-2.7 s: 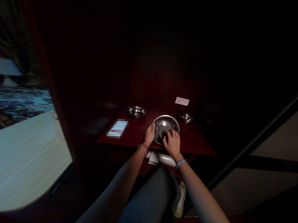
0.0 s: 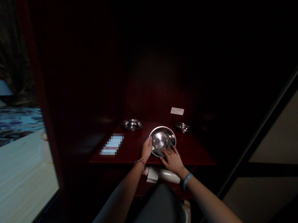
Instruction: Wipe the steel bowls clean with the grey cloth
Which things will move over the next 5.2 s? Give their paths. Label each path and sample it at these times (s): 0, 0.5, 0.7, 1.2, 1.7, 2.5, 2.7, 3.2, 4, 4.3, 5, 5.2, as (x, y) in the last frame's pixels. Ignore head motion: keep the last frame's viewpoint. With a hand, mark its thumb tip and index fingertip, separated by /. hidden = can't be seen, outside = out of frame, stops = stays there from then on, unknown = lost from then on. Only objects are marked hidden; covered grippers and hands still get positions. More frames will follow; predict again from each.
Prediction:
large steel bowl: (162, 142) (159, 140) (159, 140) (158, 141) (157, 139) (157, 140) (156, 139) stops
grey cloth: (167, 151) (163, 145) (163, 146) (191, 139) (166, 138) (170, 140) (169, 140) (171, 139) (170, 140) (171, 140) (172, 138) (174, 139)
left hand: (152, 138)/(154, 139) (150, 137)/(151, 137) (149, 137)/(151, 136) (149, 137)/(150, 136) stops
right hand: (162, 157)/(162, 152) (156, 152)/(159, 145) (159, 156)/(157, 149) (193, 140)/(195, 136) (168, 142)/(168, 136) (170, 142)/(167, 143) (170, 142)/(165, 143) (171, 142)/(167, 142) (171, 141)/(166, 143) (171, 141)/(166, 144) (173, 141)/(171, 141) (174, 141)/(170, 140)

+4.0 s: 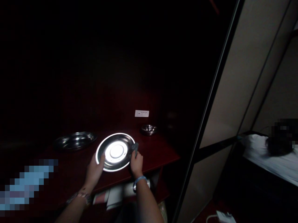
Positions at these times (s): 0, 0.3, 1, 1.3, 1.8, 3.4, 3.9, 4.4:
large steel bowl: (116, 152) (115, 152) (117, 150) (117, 151) (118, 150) (119, 151) (120, 153) (123, 152)
grey cloth: (134, 148) (135, 148) (136, 146) (139, 146) (142, 147) (142, 149) (136, 149) (137, 149)
left hand: (105, 154)/(103, 151) (103, 154)/(102, 151) (106, 154)/(104, 149) (105, 154)/(104, 150) (105, 154)/(104, 150) (104, 153)/(107, 151) (106, 153)/(108, 150) (111, 154)/(111, 149)
right hand: (134, 150)/(130, 154) (135, 150)/(130, 154) (137, 149)/(135, 149) (138, 149)/(135, 148) (140, 150)/(134, 154) (147, 148)/(138, 148) (136, 149)/(136, 148) (137, 150)/(137, 151)

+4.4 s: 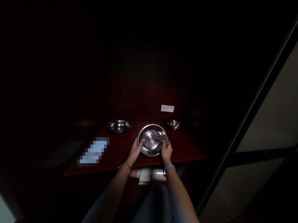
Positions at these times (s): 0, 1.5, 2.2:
large steel bowl: (152, 140) (149, 134) (153, 134)
grey cloth: (164, 140) (156, 145) (158, 144)
left hand: (144, 139)/(143, 136) (144, 142)/(145, 142) (151, 144)/(151, 143)
right hand: (164, 141)/(163, 141) (155, 142)/(153, 143) (158, 142)/(156, 141)

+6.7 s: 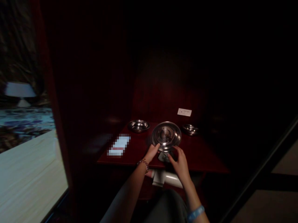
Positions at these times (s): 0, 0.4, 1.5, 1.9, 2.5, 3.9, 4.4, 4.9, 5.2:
large steel bowl: (166, 136) (166, 136) (165, 135) (164, 135) (175, 138) (169, 137) stops
grey cloth: (167, 155) (167, 157) (167, 146) (167, 148) hidden (172, 147) stops
right hand: (170, 155)/(173, 148) (171, 159)/(174, 157) (168, 143)/(167, 142) (169, 144)/(167, 142) unknown

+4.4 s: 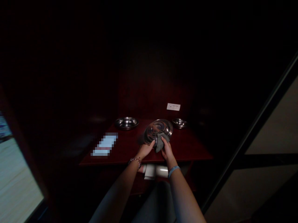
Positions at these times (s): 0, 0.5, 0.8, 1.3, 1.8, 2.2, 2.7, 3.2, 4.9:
left hand: (154, 141)/(154, 140) (154, 141)/(154, 140) (154, 140)/(155, 140) (148, 134)/(148, 132) (154, 139)/(155, 137) (151, 137)/(153, 136) (145, 133)/(147, 132) unknown
right hand: (162, 138)/(162, 135) (162, 138)/(161, 135) (162, 138)/(161, 135) (160, 138)/(158, 137) (158, 138)/(156, 139) (157, 139)/(154, 140) (161, 138)/(160, 140) (162, 138)/(160, 138) (162, 138)/(160, 136)

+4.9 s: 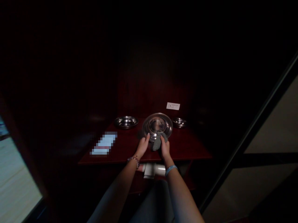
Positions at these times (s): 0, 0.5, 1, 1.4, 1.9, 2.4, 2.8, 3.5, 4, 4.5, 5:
left hand: (150, 134)/(152, 140) (152, 136)/(153, 138) (154, 139)/(154, 140) (154, 139)/(154, 141) (154, 139)/(154, 143) (154, 139)/(154, 142) (154, 139)/(153, 144) (154, 139)/(153, 143) (154, 139)/(154, 143) (153, 140)/(154, 144) (150, 136)/(151, 140)

